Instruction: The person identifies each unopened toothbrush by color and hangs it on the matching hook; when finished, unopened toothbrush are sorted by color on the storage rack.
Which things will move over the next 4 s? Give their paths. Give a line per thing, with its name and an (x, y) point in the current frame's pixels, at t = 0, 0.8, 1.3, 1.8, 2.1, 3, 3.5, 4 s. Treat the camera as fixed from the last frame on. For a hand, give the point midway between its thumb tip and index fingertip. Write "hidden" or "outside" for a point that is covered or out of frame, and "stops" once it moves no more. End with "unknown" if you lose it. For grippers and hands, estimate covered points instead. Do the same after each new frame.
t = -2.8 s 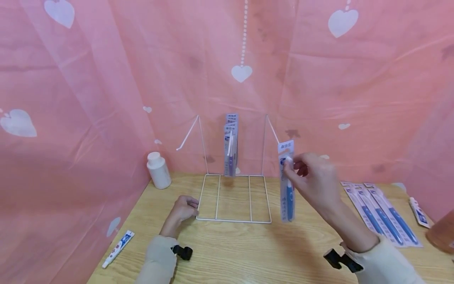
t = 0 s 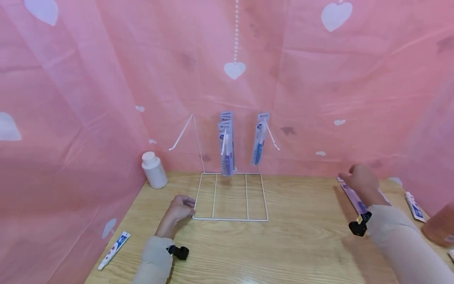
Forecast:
packaged blue toothbrush: (354, 200) hidden hidden (351, 197) (350, 185) (332, 166) (300, 179) (284, 181)

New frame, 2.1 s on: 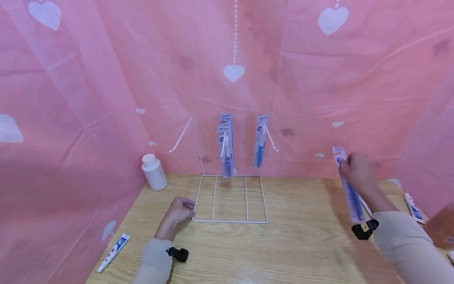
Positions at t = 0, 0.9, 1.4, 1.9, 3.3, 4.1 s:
packaged blue toothbrush: (348, 186) (330, 167) (298, 179) (282, 182) (260, 154) (258, 144)
right hand: (354, 165) (338, 146) (307, 161) (291, 165) (274, 142) (272, 135)

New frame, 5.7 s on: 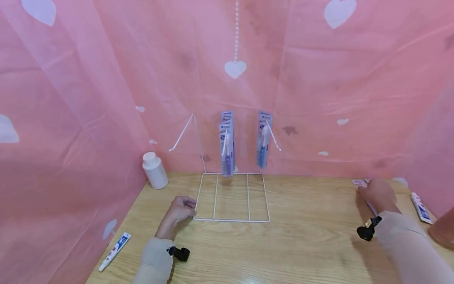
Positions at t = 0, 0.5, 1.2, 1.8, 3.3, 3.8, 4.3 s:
packaged blue toothbrush: (373, 208) (374, 208) (369, 196) (353, 174) (284, 182) (272, 163) (265, 151)
right hand: (373, 192) (375, 194) (373, 175) (360, 153) (292, 166) (282, 152) (277, 140)

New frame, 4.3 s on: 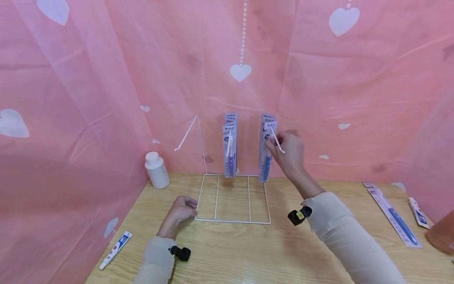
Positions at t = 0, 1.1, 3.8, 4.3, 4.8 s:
packaged blue toothbrush: (392, 214) (392, 214) (369, 169) (335, 173) (298, 185)
right hand: (280, 142) (306, 151) (378, 152) (343, 155) (307, 170)

